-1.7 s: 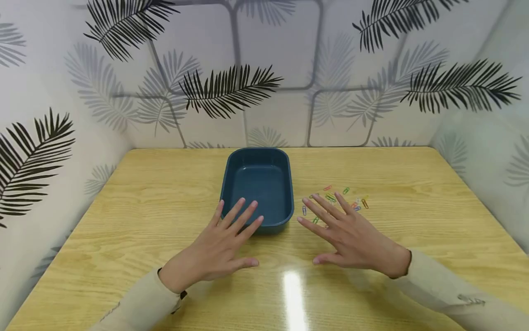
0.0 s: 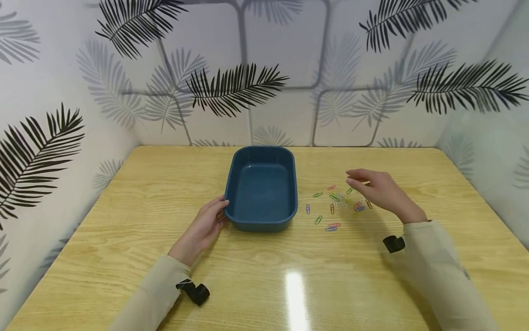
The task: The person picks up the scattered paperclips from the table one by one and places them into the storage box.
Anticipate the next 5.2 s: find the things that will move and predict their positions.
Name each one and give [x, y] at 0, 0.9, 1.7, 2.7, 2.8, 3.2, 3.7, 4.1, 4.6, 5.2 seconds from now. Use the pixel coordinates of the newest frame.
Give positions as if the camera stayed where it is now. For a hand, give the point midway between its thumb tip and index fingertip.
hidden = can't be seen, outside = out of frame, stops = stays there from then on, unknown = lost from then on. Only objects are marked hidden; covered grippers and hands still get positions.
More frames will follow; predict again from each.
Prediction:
red paperclip: [369, 204] [368, 204] [370, 201] [357, 190] [351, 189] [329, 182] [302, 183] [287, 193] [284, 194] hidden
right hand: [342, 177] [361, 199] [363, 201] [351, 190] [346, 188] [327, 177] [303, 177] [289, 186] stops

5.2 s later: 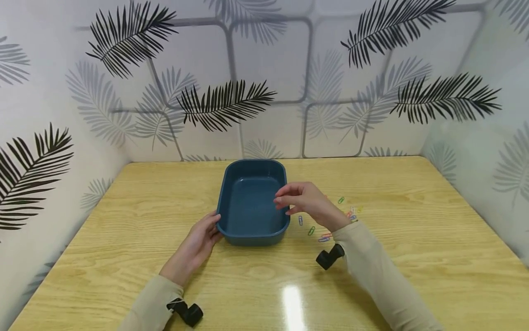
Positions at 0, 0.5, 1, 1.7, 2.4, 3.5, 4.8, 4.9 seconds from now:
yellow paperclip: hidden hidden hidden [358, 209] [358, 209] [360, 208] [332, 185] [330, 185]
right hand: [277, 196] [277, 198] [290, 190] [326, 179] [353, 194] [355, 205] [330, 178] [329, 178]

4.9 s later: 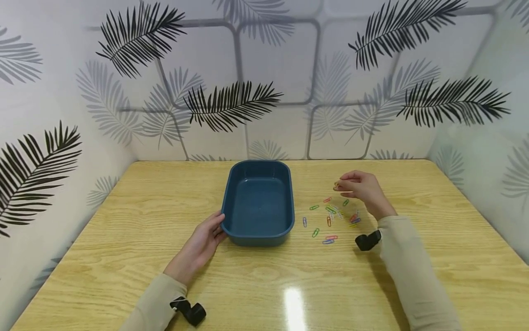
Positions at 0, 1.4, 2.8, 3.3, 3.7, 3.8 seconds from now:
yellow paperclip: [336, 187] [286, 200] [280, 205] [278, 229] stops
right hand: [334, 180] [289, 194] [283, 196] [284, 196] [299, 186] [306, 182]

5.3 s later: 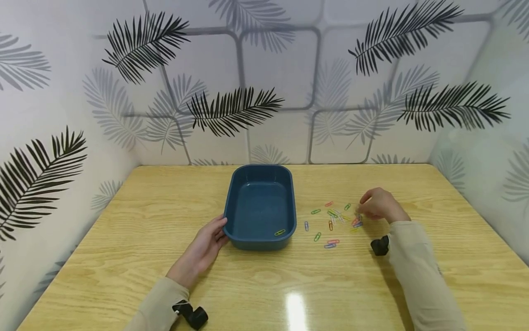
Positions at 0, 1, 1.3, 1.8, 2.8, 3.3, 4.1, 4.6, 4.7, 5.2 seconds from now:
white paperclip: [359, 215] [357, 211] [356, 207] [351, 203] [338, 204] [328, 203] [316, 201] [307, 200] [305, 201] [293, 209]
right hand: [351, 205] [351, 209] [350, 204] [345, 201] [334, 196] [324, 196] [313, 196] [305, 196] [302, 196] [294, 202]

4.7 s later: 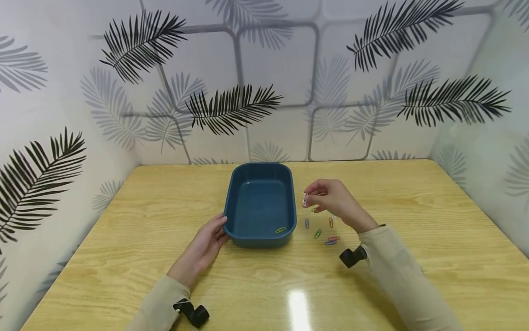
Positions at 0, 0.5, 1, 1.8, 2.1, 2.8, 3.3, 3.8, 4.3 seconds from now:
white paperclip: [305, 200] [294, 208] [288, 211] hidden hidden hidden hidden hidden hidden
right hand: [303, 194] [294, 200] [288, 204] [286, 207] [285, 205] [308, 188] [325, 184] [337, 190] [339, 198]

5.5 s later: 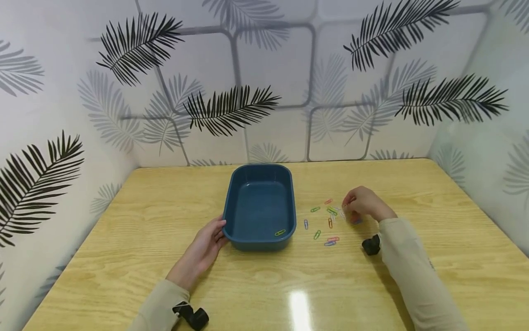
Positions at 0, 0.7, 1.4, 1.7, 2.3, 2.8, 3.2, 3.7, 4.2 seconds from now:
yellow paperclip: [345, 211] [342, 206] [332, 203] [326, 202] [318, 202] [308, 202] [298, 206] [290, 212] [287, 216]
right hand: [340, 205] [336, 198] [326, 196] [323, 195] [314, 194] [305, 197] [297, 200] [288, 206] [285, 207]

